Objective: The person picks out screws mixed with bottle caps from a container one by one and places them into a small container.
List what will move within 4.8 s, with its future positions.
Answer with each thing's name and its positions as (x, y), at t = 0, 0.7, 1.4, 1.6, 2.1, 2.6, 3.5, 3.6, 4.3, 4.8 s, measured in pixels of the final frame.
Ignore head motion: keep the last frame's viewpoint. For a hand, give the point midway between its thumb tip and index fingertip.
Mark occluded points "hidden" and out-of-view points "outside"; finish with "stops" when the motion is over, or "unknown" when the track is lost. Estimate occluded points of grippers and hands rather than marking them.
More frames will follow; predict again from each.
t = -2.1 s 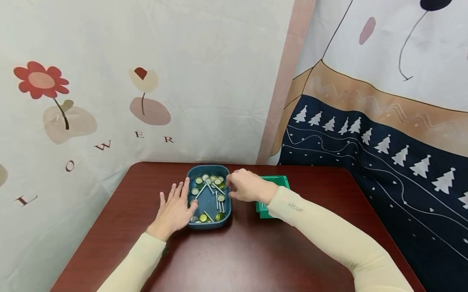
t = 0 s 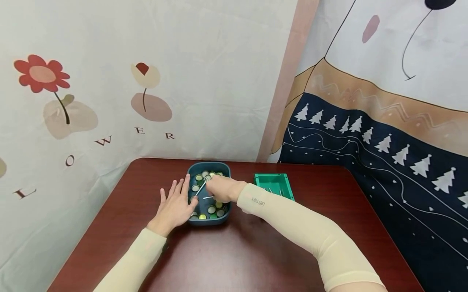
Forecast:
silver screw: (208, 197) (210, 194) (219, 190) (221, 190) (234, 185) (248, 183) (269, 184) (269, 186) hidden hidden
right hand: (207, 200) (201, 195) (209, 192) (212, 192) (224, 189) (238, 185) (260, 185) (260, 186) (258, 183) (248, 176)

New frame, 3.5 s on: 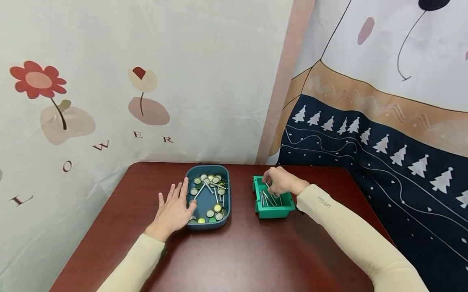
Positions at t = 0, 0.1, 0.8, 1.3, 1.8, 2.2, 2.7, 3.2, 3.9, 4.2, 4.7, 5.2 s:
silver screw: (200, 191) (200, 191) (200, 191) (200, 191) (200, 191) (200, 191) (200, 191) (199, 194) (202, 200) (204, 199) (210, 196) (218, 199)
right hand: (258, 188) (259, 188) (257, 185) (246, 178) (225, 178) (205, 181) (197, 183) (193, 188) (200, 204) (198, 203) (201, 197) (201, 196)

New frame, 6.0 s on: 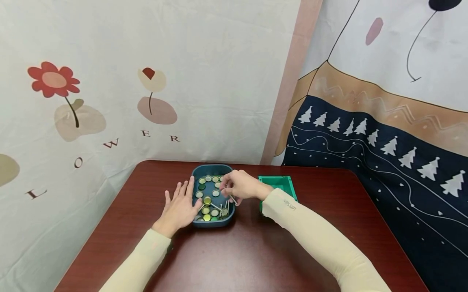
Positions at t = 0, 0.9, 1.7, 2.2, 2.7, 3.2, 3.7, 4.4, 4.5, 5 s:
silver screw: (233, 199) (258, 190) (277, 194) (277, 198) hidden hidden hidden hidden hidden hidden
right hand: (214, 194) (240, 184) (262, 184) (264, 189) (260, 182) (240, 180) (214, 192) (208, 207) stops

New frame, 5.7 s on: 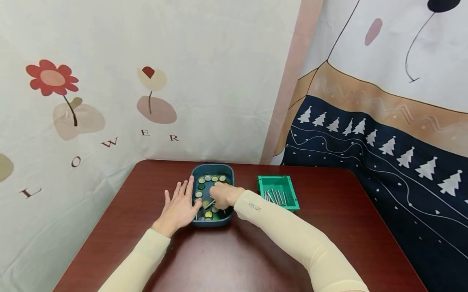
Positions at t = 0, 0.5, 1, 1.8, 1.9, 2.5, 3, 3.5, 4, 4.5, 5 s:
silver screw: (210, 205) (211, 196) (210, 189) (213, 189) (216, 190) (224, 188) (233, 188) (240, 188) (246, 187) (253, 185) (261, 185)
right hand: (209, 205) (206, 200) (202, 191) (203, 190) (205, 190) (214, 189) (222, 187) (229, 186) (235, 185) (242, 183) (250, 183)

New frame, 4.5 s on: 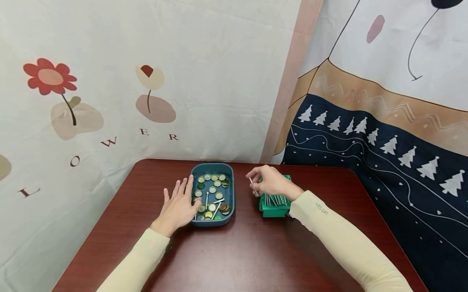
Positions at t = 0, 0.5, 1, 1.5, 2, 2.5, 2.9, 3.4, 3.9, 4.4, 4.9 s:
silver screw: (253, 185) (260, 184) (269, 185) (272, 189) (271, 193) hidden hidden hidden hidden hidden hidden
right hand: (242, 183) (250, 182) (258, 183) (263, 187) (262, 186) (255, 177) (239, 181) (221, 193) (205, 202) (202, 202) (205, 207)

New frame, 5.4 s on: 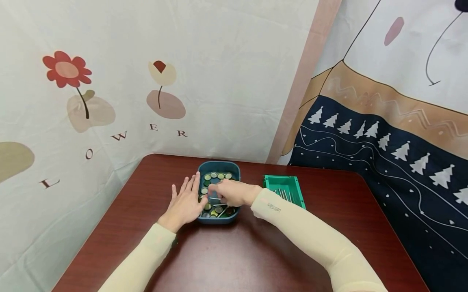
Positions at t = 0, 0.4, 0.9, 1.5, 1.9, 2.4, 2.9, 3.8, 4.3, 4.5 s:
silver screw: (215, 199) (218, 194) (221, 192) (225, 189) (231, 186) (240, 185) (253, 184) (269, 183) (275, 183) (276, 182)
right hand: (208, 200) (208, 195) (211, 192) (215, 190) (221, 188) (230, 186) (244, 185) (261, 182) (267, 182) (268, 183)

